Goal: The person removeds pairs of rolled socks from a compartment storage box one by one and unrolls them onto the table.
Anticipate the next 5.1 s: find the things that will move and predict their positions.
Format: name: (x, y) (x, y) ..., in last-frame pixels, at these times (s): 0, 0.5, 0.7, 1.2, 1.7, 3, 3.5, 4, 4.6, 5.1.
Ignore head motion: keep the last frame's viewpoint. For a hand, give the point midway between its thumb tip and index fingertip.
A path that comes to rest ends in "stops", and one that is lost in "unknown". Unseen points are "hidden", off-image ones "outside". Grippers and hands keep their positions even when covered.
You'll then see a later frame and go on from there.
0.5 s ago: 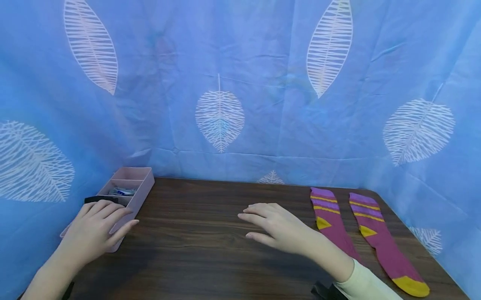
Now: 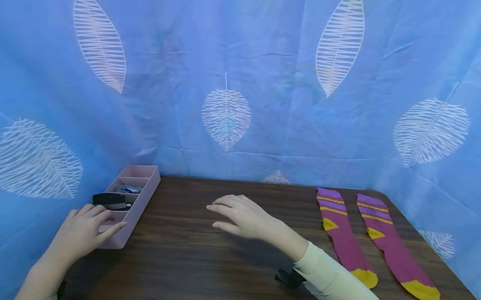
black and white striped sock: (110, 201) (110, 201) (110, 201) (110, 201) (110, 201) (109, 200) (109, 200) (108, 194) (126, 193) (155, 202)
left hand: (126, 225) (124, 232) stops
right hand: (216, 217) (185, 202) (173, 201) (149, 202) (131, 202) (132, 206) (132, 204) (129, 194) (147, 195) (176, 199)

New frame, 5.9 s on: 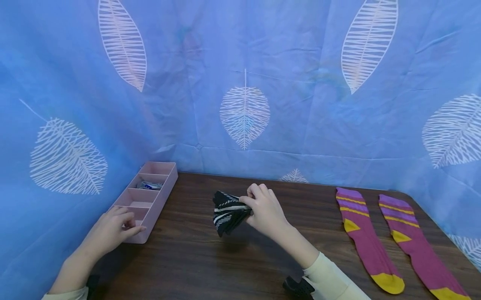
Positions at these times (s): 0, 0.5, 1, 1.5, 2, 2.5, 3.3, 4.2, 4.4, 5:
black and white striped sock: (229, 212) (257, 226) (263, 229) (265, 232) (264, 240) (265, 240) (264, 240) (266, 240) (266, 238) (266, 234)
left hand: (144, 230) (144, 231) (150, 225) (184, 220) (227, 220) (256, 243) (266, 272) (268, 280) unknown
right hand: (249, 207) (277, 221) (282, 225) (284, 229) (286, 229) (279, 227) (277, 231) (270, 223) (270, 216) (270, 213)

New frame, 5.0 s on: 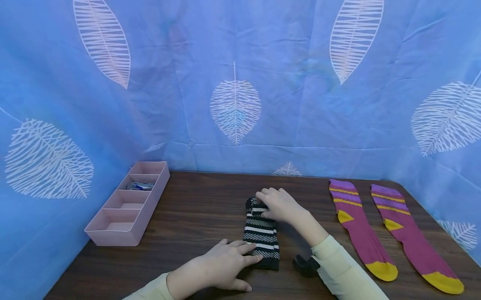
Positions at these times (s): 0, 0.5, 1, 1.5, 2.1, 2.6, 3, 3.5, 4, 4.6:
black and white striped sock: (261, 230) (261, 229) (261, 228) (260, 225) (260, 223) (261, 222) (261, 220) (261, 219) (255, 216) (250, 208)
right hand: (265, 209) (267, 203) (268, 208) (273, 193) (272, 194) (274, 186) (279, 180) (272, 187) (272, 193) (282, 193)

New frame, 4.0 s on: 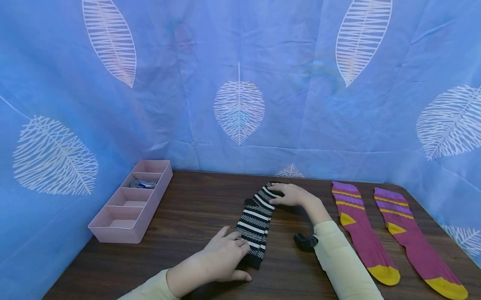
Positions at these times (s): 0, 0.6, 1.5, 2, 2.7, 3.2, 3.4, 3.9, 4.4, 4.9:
black and white striped sock: (257, 217) (252, 209) (270, 208) (278, 213) (291, 221) (308, 225) (313, 226) (317, 224) stops
left hand: (256, 266) (243, 241) (244, 217) (256, 203) (281, 198) (299, 200) (304, 200) (309, 197) (312, 195) (314, 192)
right hand: (274, 194) (284, 195) (310, 234) (306, 261) (302, 284) (317, 289) (323, 287) (328, 280) (330, 280) (332, 282)

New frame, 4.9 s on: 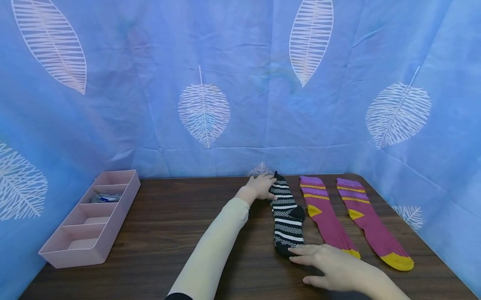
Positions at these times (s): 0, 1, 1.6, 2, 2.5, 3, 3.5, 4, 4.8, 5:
black and white striped sock: (288, 215) (286, 210) hidden hidden hidden hidden (259, 204) (246, 211) (249, 219) hidden
right hand: (300, 271) (301, 270) (291, 270) (292, 266) (287, 266) (264, 252) (262, 257) (251, 270) (265, 261) (280, 262)

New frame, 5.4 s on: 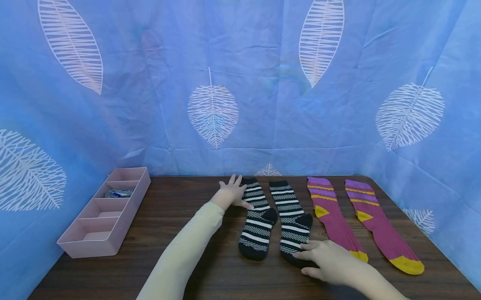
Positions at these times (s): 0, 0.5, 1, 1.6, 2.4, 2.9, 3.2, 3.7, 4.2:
right hand: (302, 266) (299, 262) (274, 277) (276, 267) (264, 254) (243, 250) (225, 247) (189, 229) (169, 214)

